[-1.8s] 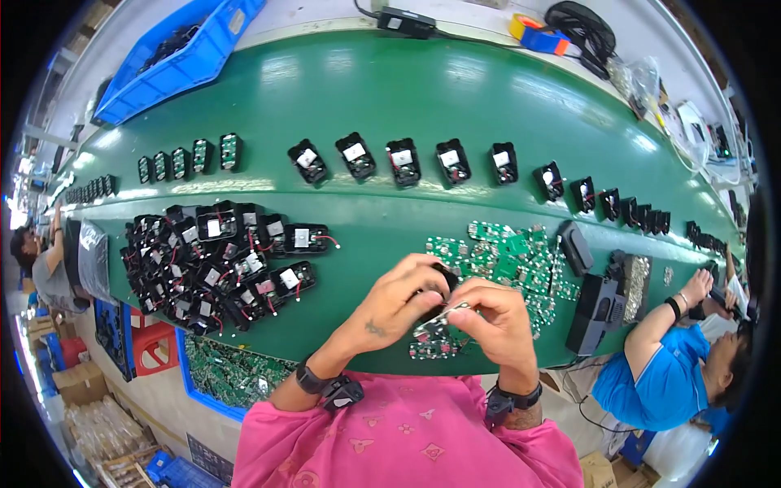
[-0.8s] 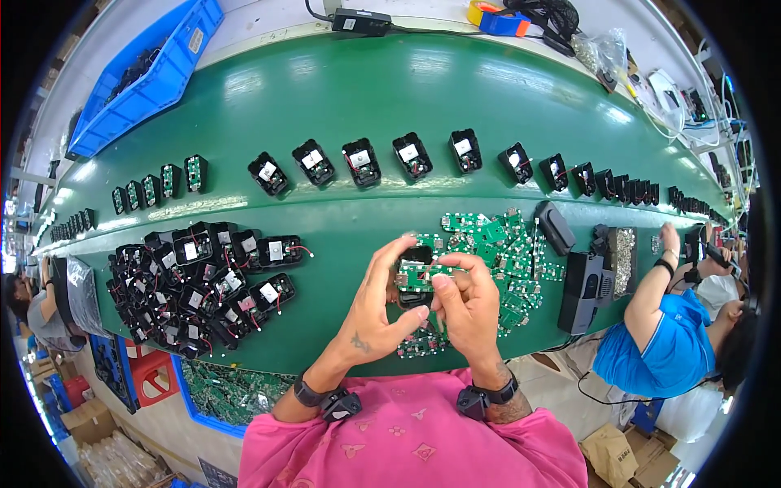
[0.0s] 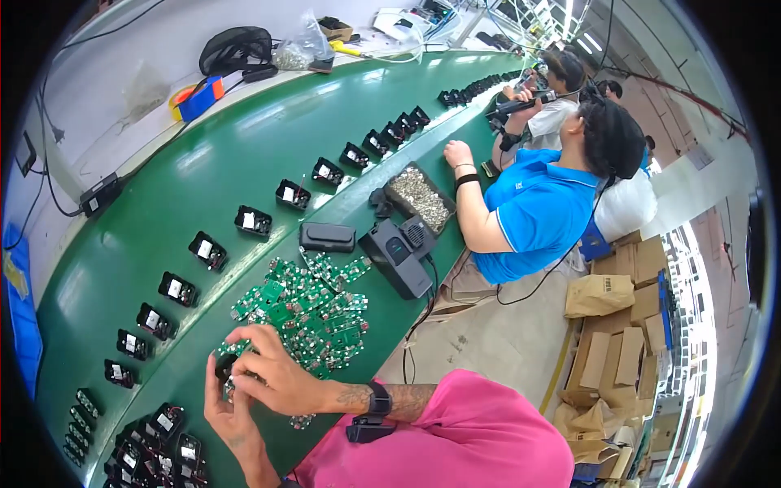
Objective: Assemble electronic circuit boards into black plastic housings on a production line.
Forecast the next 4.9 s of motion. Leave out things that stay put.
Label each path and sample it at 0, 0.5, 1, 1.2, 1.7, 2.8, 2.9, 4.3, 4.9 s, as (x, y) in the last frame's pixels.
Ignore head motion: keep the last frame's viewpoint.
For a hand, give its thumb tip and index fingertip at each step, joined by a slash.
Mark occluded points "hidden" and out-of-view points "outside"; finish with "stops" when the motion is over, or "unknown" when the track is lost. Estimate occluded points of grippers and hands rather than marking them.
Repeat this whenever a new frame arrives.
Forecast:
black plastic housing: (228, 367) (222, 370) (222, 375) (223, 375) (217, 379) (220, 371) (220, 371) (143, 401) (93, 395)
green circuit board: (232, 350) (232, 383) (237, 386) (237, 387) (233, 382) (235, 393) (233, 394) (139, 401) (90, 393)
left hand: (238, 383)/(211, 354) (244, 391)/(213, 363) (247, 395)/(227, 366) (248, 395)/(227, 366) (243, 393)/(224, 365) (241, 392)/(218, 361) (239, 392)/(217, 361) (135, 397)/(126, 384) (89, 393)/(72, 376)
right hand: (239, 384)/(238, 376) (258, 382)/(260, 381) (261, 387)/(265, 385) (260, 389)/(264, 386) (252, 384)/(254, 381) (249, 380)/(261, 380) (249, 383)/(261, 382) (178, 385)/(166, 365) (265, 379)/(229, 350)

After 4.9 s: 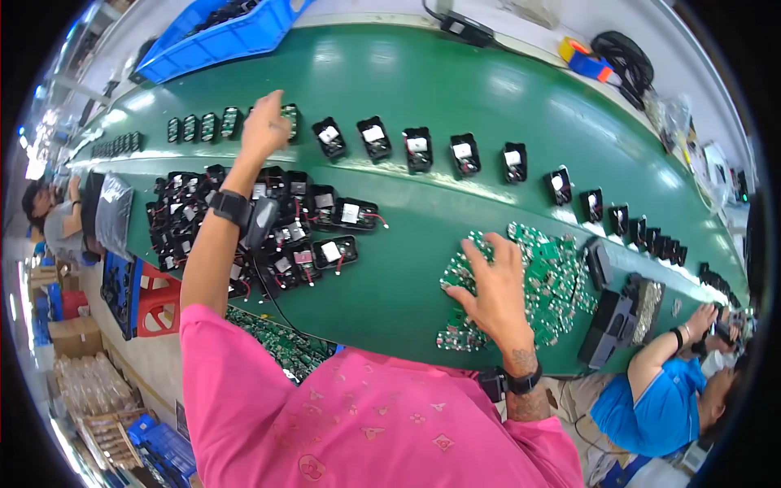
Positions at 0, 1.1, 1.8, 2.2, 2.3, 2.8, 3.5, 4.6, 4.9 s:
black plastic housing: (289, 123) (273, 122) stops
green circuit board: (289, 120) (273, 119) stops
black plastic housing: (330, 138) (442, 259) (468, 261) (475, 267) (480, 272) (472, 257) (479, 257) (476, 255) (476, 271)
left hand: (287, 118)/(288, 93) (445, 275)/(461, 268) (472, 291)/(475, 238) (473, 289)/(474, 242) (476, 292)/(479, 246) (464, 283)/(467, 238) (460, 282)/(479, 248) (466, 282)/(486, 240) (472, 290)/(490, 256)
right hand: (462, 288)/(474, 243) (497, 281)/(494, 263) (481, 278)/(491, 266) (479, 282)/(478, 268) (477, 282)/(475, 271) (486, 284)/(488, 284) (479, 292)/(481, 296) (495, 272)/(494, 281) (502, 271)/(504, 295)

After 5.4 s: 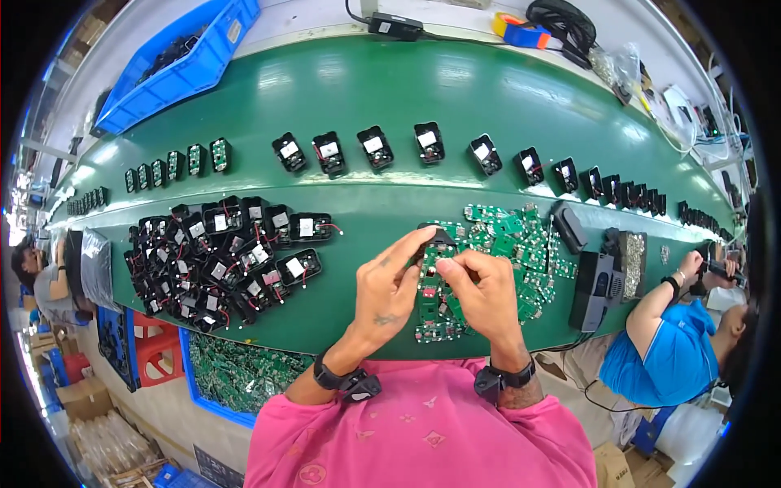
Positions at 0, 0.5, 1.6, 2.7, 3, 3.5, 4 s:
black plastic housing: (437, 244) (428, 252) (245, 153) (231, 154) stops
green circuit board: (433, 268) (428, 259) (243, 151) (231, 152) stops
black plastic housing: (289, 152) (289, 152) (289, 152) (363, 247) (405, 259) (425, 259) (438, 276)
green circuit board: hidden hidden hidden (465, 242) (439, 276) (430, 269) (430, 271)
left hand: (410, 266)/(426, 230) (415, 255)/(419, 232) (239, 146)/(238, 136) (332, 254)/(369, 222) (414, 268)/(429, 266) (435, 289)/(431, 232) (438, 282)/(444, 246)
right hand: (442, 263)/(449, 279) (433, 255)/(437, 223) (435, 270)/(439, 237) (466, 246)/(466, 228) (452, 279)/(445, 264) (443, 271)/(449, 258) (437, 274)/(434, 261)

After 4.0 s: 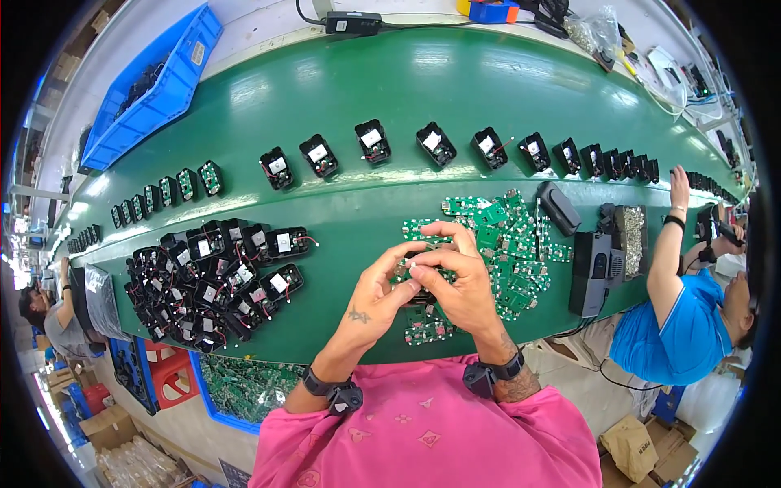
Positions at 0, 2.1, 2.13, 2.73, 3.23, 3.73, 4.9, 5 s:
black plastic housing: (419, 276) (372, 270) (359, 271) (295, 280) (297, 296) (308, 304) (316, 309) (304, 318)
green circuit board: (409, 272) (395, 266) (381, 269) (301, 280) (300, 297) (316, 309) (325, 311) (312, 319)
left hand: (418, 283)/(422, 244) (376, 287)/(369, 251) (361, 288)/(350, 253) outside outside outside outside outside
right hand: (415, 274)/(411, 262) (406, 236)/(411, 232) (388, 236)/(395, 231) (312, 284)/(289, 276) (289, 290)/(291, 290) (304, 300)/(309, 303) (325, 314)/(313, 309) (314, 311)/(312, 312)

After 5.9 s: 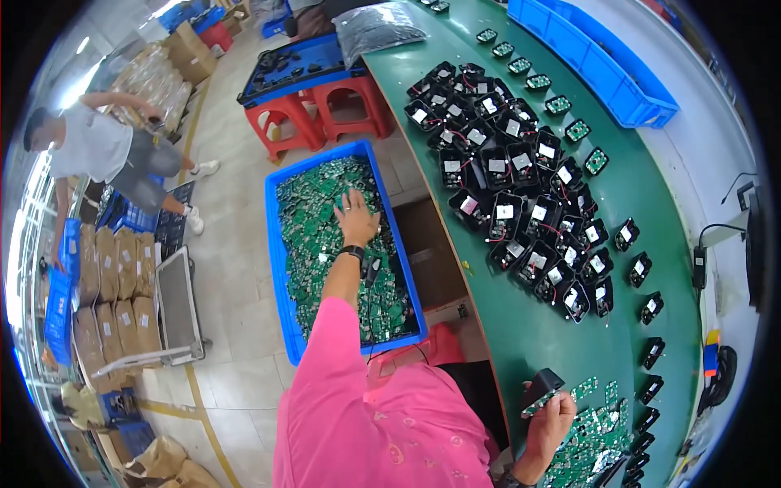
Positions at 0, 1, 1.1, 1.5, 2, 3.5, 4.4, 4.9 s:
black plastic housing: (544, 386) (558, 382) (553, 378) (549, 377) (547, 377) (543, 377) (563, 377) (591, 397)
green circuit board: (541, 401) (558, 395) (553, 392) (546, 391) (541, 392) (531, 392) (549, 394) (576, 408)
empty blue plastic bin: (60, 307) (60, 307) (60, 307) (60, 307) (309, 236) (325, 212) (333, 213) (333, 213)
left hand: (379, 217)/(363, 194) (299, 261)/(300, 257) (310, 315)/(305, 311) (203, 303)/(219, 300) (235, 266)/(232, 253) (369, 258)/(362, 241) (378, 265)/(381, 243) (592, 399)/(602, 382)
right hand: (557, 398)/(549, 397) (554, 404)/(564, 388) (554, 392)/(558, 382) (561, 388)/(554, 391) (557, 389)/(550, 389) (544, 388)/(536, 391) (561, 393)/(552, 398) (582, 411)/(577, 408)

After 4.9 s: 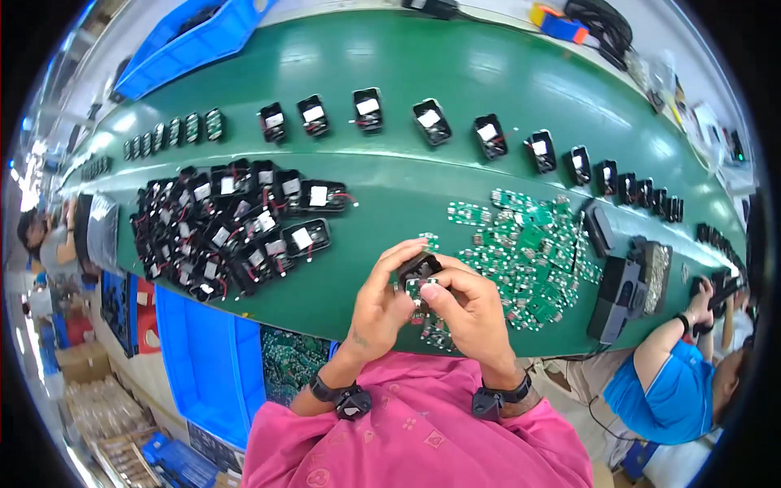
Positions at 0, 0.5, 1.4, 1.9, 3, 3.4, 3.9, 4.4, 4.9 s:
black plastic housing: (419, 271) (437, 250) (421, 234) (447, 249) (434, 248) (440, 243) (451, 244) (367, 185) (322, 158)
green circuit board: (421, 293) (451, 268) (439, 254) (467, 260) (433, 254) (438, 249) (447, 251) (362, 187) (320, 159)
left hand: (405, 284)/(414, 244) (427, 271)/(432, 227) (426, 254)/(421, 218) (444, 271)/(449, 226) (423, 250)/(430, 229) (428, 247)/(432, 226) (440, 243)/(444, 221) (348, 175)/(361, 165) (300, 146)/(305, 136)
right hand: (429, 289)/(424, 289) (456, 268)/(461, 272) (448, 265)/(457, 247) (473, 254)/(476, 272) (443, 253)/(445, 221) (448, 246)/(448, 218) (454, 244)/(453, 215) (444, 220)/(441, 189) (449, 232)/(447, 210)

